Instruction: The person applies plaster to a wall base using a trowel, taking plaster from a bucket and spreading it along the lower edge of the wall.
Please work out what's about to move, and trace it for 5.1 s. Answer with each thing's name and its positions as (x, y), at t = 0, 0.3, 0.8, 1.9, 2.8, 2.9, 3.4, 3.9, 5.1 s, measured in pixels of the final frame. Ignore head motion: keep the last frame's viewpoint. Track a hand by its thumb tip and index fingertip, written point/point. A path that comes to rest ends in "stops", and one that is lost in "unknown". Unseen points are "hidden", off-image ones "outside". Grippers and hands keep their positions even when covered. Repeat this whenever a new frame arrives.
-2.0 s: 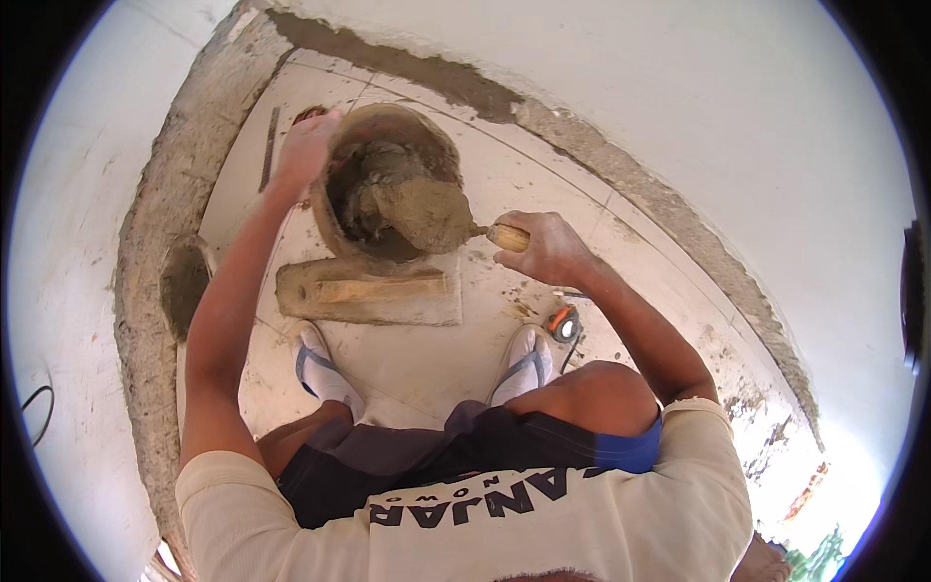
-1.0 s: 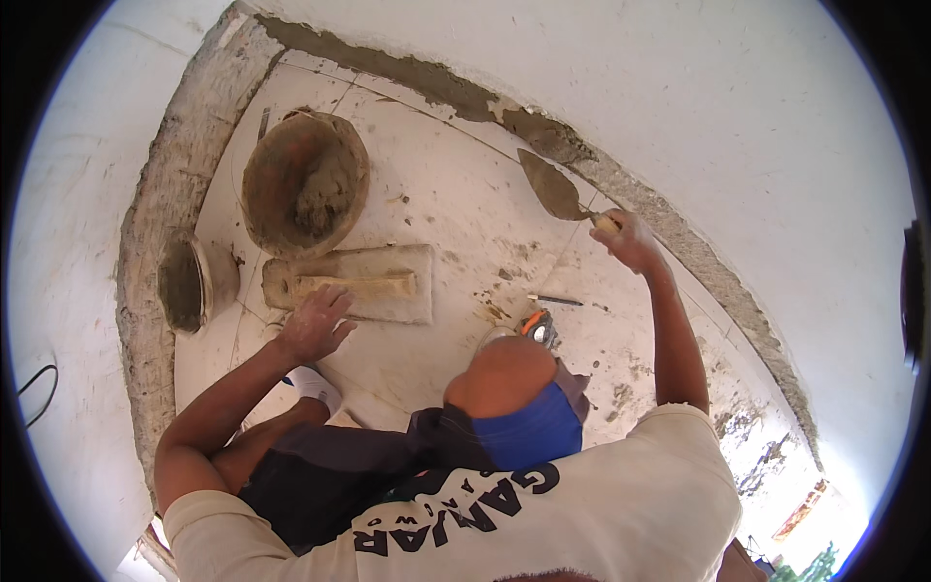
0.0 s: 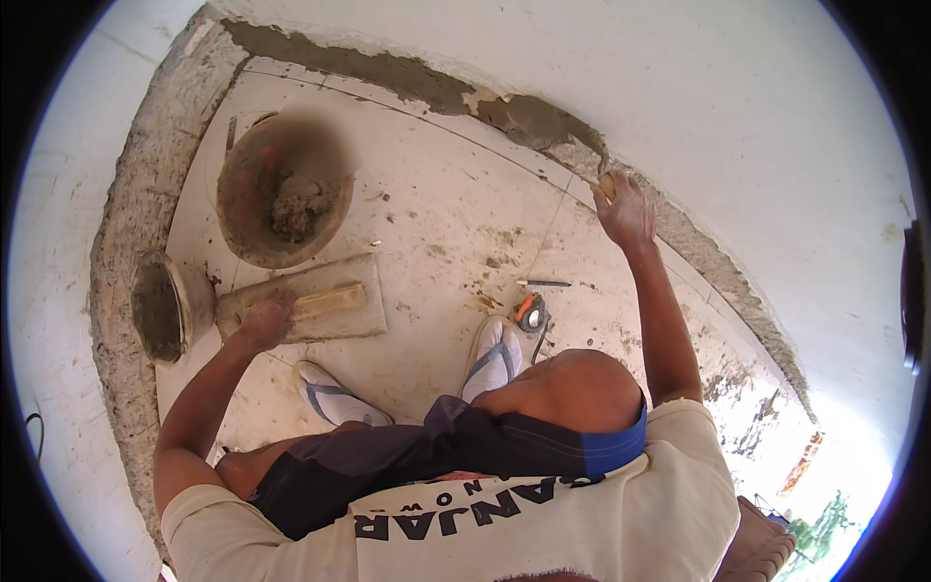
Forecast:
steel trowel with wooden handle: (579, 143) (563, 159) (534, 131) (523, 114) (572, 144) (573, 144) (561, 138) (506, 131) (525, 138)
rectangular wooden plastering float: (301, 304) (308, 310) (291, 338) (260, 374) stops
left hand: (291, 326)/(292, 295) (292, 333)/(294, 303) (278, 374)/(266, 350) (252, 389)/(236, 384) (203, 173)/(206, 187) (211, 170)/(215, 185) (219, 172)/(231, 176) stops
right hand: (598, 189)/(614, 173) (580, 200)/(592, 186) (547, 175)/(561, 161) (541, 154)/(558, 141) (579, 190)/(595, 177) (582, 192)/(598, 179) (576, 195)/(595, 181) (518, 170)/(532, 154) (540, 174)/(551, 166)

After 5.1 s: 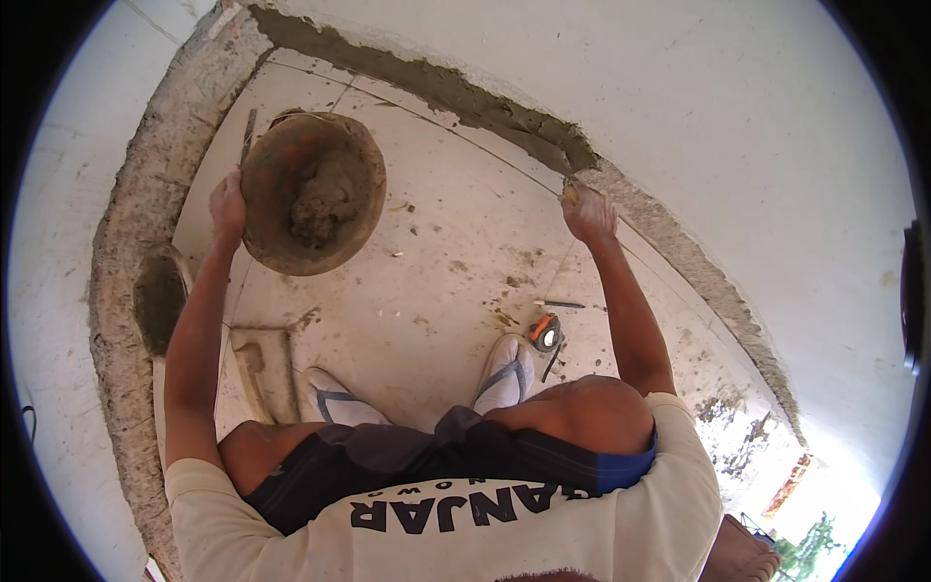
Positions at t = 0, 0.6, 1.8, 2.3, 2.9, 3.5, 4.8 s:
steel trowel with wooden handle: (551, 160) (507, 140) (372, 162) (383, 177) (371, 215) (361, 202) (481, 237)
large plaster bucket: (313, 192) (314, 192) (354, 184) (355, 194) (363, 198) stops
left hand: (234, 169)/(243, 172) (236, 167)/(251, 172) (299, 134)/(311, 134) (301, 148)/(312, 144) (321, 142)/(330, 141) (317, 143)/(328, 143) (304, 141)/(317, 132)
right hand: (563, 197)/(574, 190) (516, 184)/(526, 171) (427, 170)/(435, 154) (430, 200)/(437, 184) (420, 246)/(421, 232) (414, 220)/(409, 209) (538, 287)/(541, 264)

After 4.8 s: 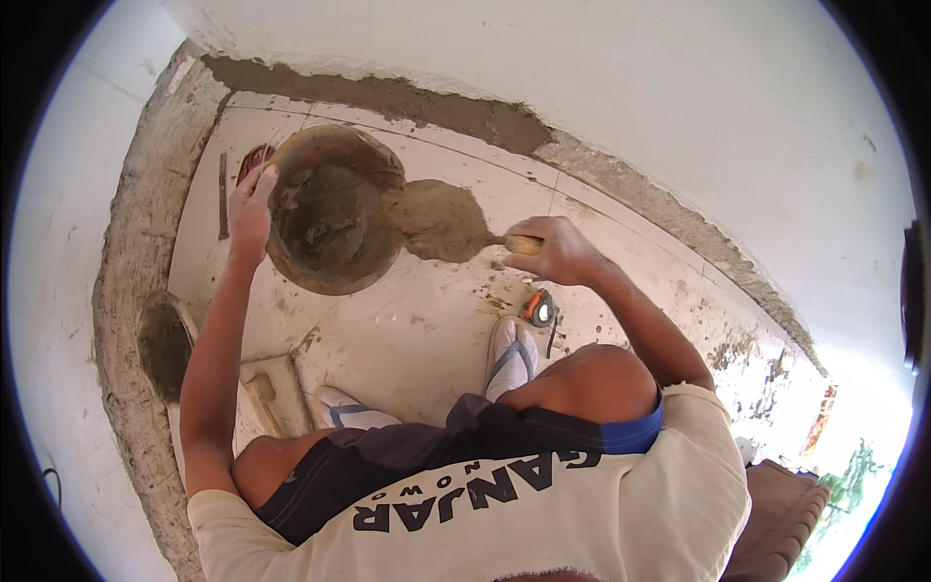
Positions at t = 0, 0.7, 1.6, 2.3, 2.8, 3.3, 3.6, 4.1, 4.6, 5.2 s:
steel trowel with wooden handle: (451, 226) (595, 178) (606, 179) (594, 166) (603, 167) (605, 173) (631, 182) (598, 177) (582, 179) (579, 161)
large plaster bucket: (335, 208) (313, 212) (283, 222) stops
left hand: (271, 170)/(282, 161) (239, 183)/(251, 178) (215, 209)/(231, 207) stops
right hand: (515, 260)/(513, 239) (629, 206)/(634, 206) (646, 211)/(653, 214) (608, 202)/(618, 194) (616, 205)/(627, 198) (625, 210)/(635, 201) (649, 223)/(656, 216) (606, 217)/(614, 217) (596, 220)/(605, 214) (591, 196)/(602, 191)

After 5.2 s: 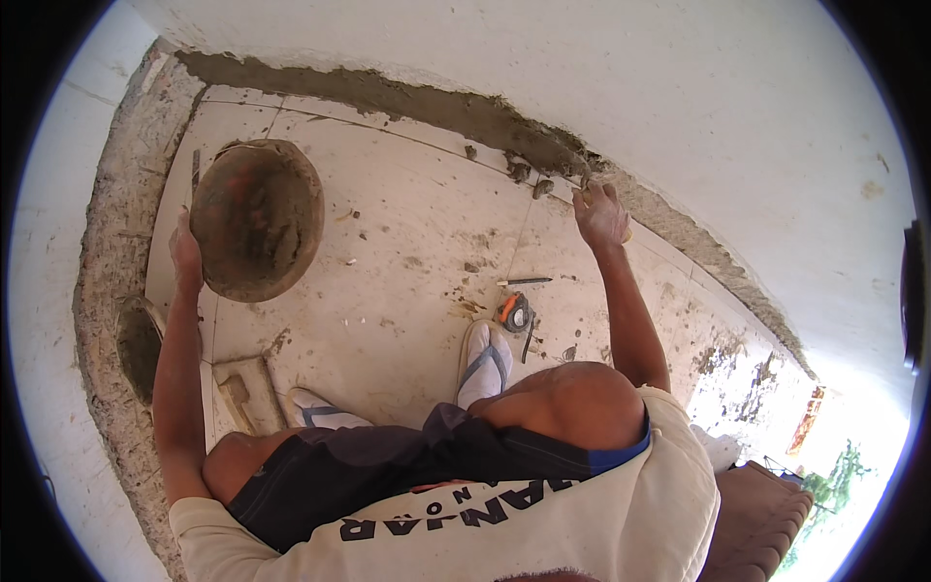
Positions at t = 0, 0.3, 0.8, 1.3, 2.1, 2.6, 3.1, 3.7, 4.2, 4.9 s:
steel trowel with wooden handle: (564, 156) (579, 147) (547, 164) (550, 189) (545, 185) (550, 173) (588, 178) (612, 199) (596, 191) (578, 213)
right hand: (576, 194)/(588, 189) (588, 192)/(603, 188) (562, 198)/(572, 191) (564, 227)/(574, 218) (560, 225)/(568, 218) (567, 211)/(575, 206) (599, 212)/(608, 208) (621, 228)/(632, 225) (610, 224)/(618, 219) (594, 253)/(602, 246)

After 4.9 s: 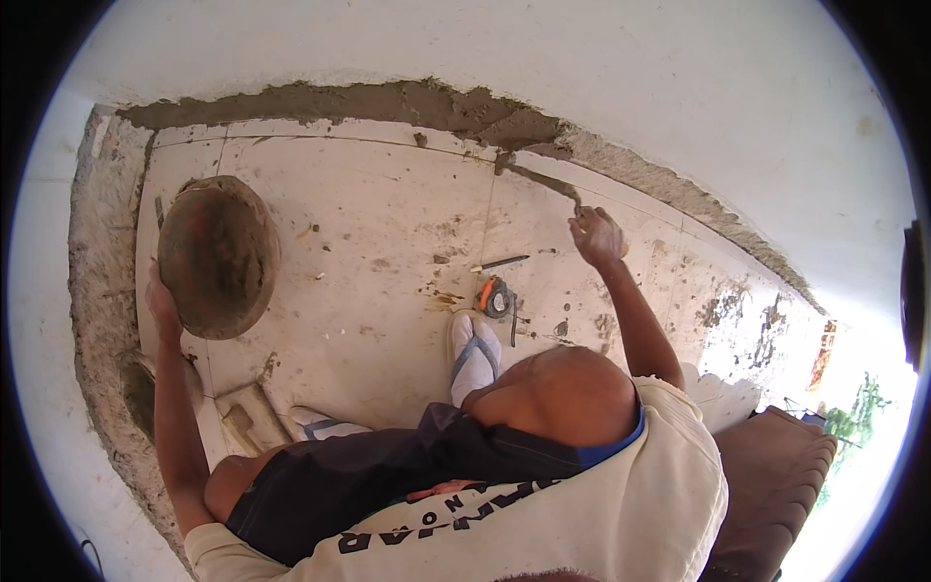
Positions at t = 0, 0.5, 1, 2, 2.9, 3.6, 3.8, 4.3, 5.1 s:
steel trowel with wooden handle: (550, 183) (549, 162) (581, 157) (543, 152) (549, 132) (600, 138) (618, 145) (515, 121) (502, 117)
right hand: (574, 223)/(581, 214) (569, 201)/(577, 196) (595, 184)/(605, 178) (556, 191)/(566, 184) (563, 172)/(576, 169) (622, 172)/(633, 167) (636, 181)/(648, 175) (534, 153)/(550, 140) (523, 153)/(537, 143)

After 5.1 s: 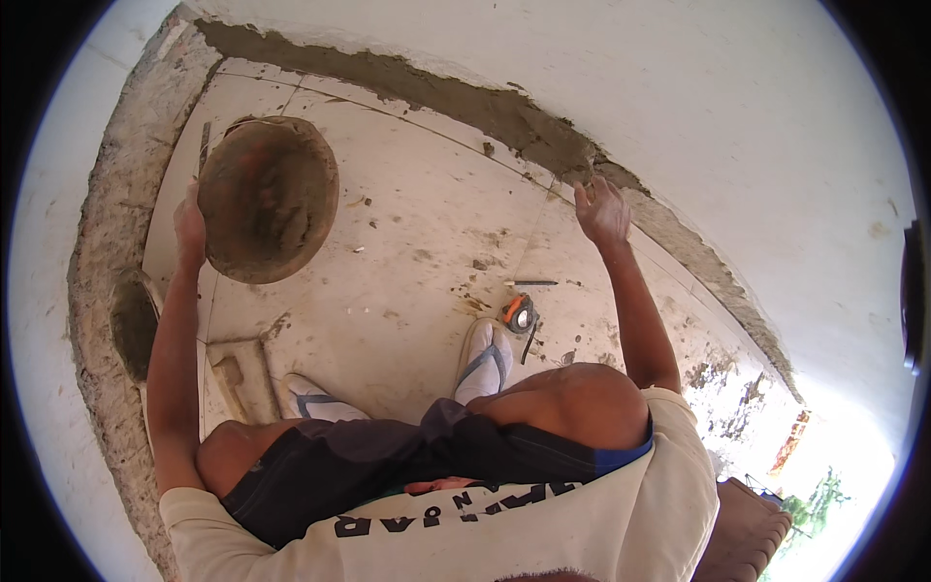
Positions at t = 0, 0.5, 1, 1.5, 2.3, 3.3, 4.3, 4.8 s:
steel trowel with wooden handle: (569, 150) (521, 145) (559, 165) (544, 141) (406, 157) (361, 201) (500, 115) (466, 124)
large plaster bucket: (268, 199) (268, 196) (268, 198) (270, 196) (311, 190) (325, 190) (286, 192) (282, 195)
left hand: (192, 181)/(209, 188) (191, 180)/(209, 184) (192, 180)/(210, 184) (194, 179)/(212, 179) (239, 143)/(258, 145) (270, 137)/(276, 145) (206, 185)/(223, 181) (202, 188)/(220, 186)
right hand: (579, 187)/(593, 182) (534, 181)/(544, 176) (575, 206)/(585, 196) (560, 175)/(571, 163) (464, 193)/(471, 171) (421, 222)/(428, 211) (515, 139)/(527, 151) (498, 156)/(512, 160)

